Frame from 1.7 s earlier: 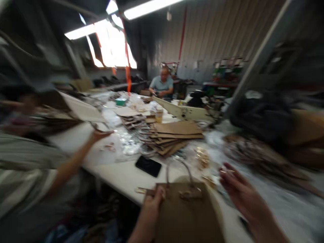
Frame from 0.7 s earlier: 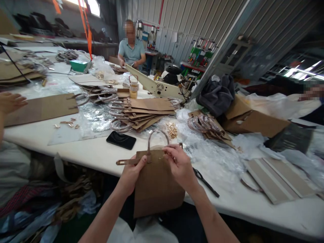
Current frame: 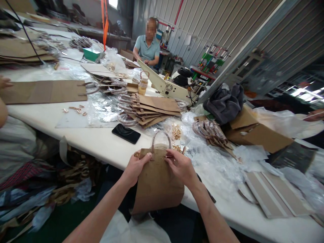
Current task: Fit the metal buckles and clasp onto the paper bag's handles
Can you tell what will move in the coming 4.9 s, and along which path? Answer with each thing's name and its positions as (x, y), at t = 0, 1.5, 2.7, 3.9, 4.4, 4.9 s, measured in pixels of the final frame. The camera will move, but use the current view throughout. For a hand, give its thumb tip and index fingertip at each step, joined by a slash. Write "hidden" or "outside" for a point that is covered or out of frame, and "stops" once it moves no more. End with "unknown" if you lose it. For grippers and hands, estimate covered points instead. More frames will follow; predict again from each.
brown paper bag with handles: (159, 181) (159, 184) (159, 184) (153, 164) stops
small gold metal clasp: (168, 157) (161, 158) (160, 159) hidden hidden hidden
right hand: (168, 158)/(164, 153) (162, 160)/(161, 164) (160, 161)/(160, 164) (160, 162)/(156, 160) unknown

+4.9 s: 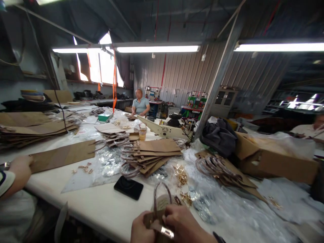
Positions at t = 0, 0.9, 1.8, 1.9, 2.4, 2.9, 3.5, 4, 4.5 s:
brown paper bag with handles: (162, 231) outside (163, 213) (165, 212) (167, 211) (171, 234) outside (174, 237) (176, 226)
right hand: (163, 223)/(169, 227) (169, 217)/(170, 221) (174, 222)/(173, 215) (173, 220)/(174, 214) (175, 215)/(174, 208) (175, 214)/(177, 212) (186, 217)/(177, 202) (184, 217)/(179, 207) (184, 217)/(178, 207)

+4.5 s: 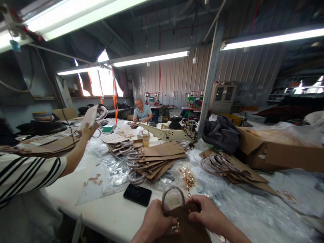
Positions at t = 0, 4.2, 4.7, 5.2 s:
brown paper bag with handles: (186, 229) outside (208, 242) outside
left hand: (176, 223)/(171, 219) (175, 240)/(184, 216) (170, 240)/(175, 227) (169, 241)/(176, 228)

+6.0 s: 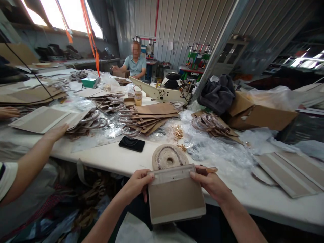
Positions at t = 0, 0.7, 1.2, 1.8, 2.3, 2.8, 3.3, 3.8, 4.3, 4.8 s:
brown paper bag with handles: (176, 194) (174, 179) (173, 169) (169, 160) (173, 170) (172, 180) (172, 181) (173, 182) (174, 177) (172, 174)
left hand: (157, 175)/(155, 182) (156, 154)/(154, 159) (154, 154)/(153, 156) (154, 157)/(154, 150) (155, 157)/(157, 155) (157, 160)/(156, 158) (158, 160)/(157, 158) (159, 160)/(156, 158) (160, 160)/(156, 159) (158, 163)/(156, 159)
right hand: (192, 173)/(187, 169) (184, 157)/(184, 156) (184, 156)/(184, 157) (184, 156)/(181, 152) (183, 157)/(181, 153) (184, 158)/(181, 153) (185, 158)/(182, 152) (186, 159)/(183, 153) (187, 159)/(184, 152) (223, 144)/(219, 144)

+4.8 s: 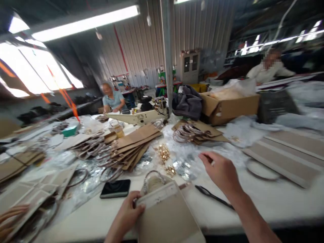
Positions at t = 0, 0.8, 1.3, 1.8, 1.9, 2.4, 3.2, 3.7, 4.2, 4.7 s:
brown paper bag with handles: (166, 217) (165, 223) (167, 234) (155, 240) (160, 239) (164, 239) outside (162, 239) stops
small silver backing plate: hidden (188, 165) (161, 205) (152, 212) (157, 210) (160, 210) (148, 211) (158, 206) stops
left hand: (145, 209)/(144, 203) (142, 209)/(143, 203) (143, 208)/(144, 203) (147, 203)/(144, 195) (148, 200)/(144, 192) (154, 209)/(158, 197) (154, 214)/(155, 203) (153, 213)/(155, 203) (154, 211)/(157, 202) (153, 210)/(158, 201)
right hand: (201, 159)/(200, 159) (190, 166)/(188, 166) (163, 202)/(162, 206) (162, 213)/(160, 215) (162, 213)/(160, 215) (162, 213)/(161, 215) (161, 213)/(159, 215) (162, 207)/(158, 208) (160, 200)/(151, 207) (160, 200)/(155, 206)

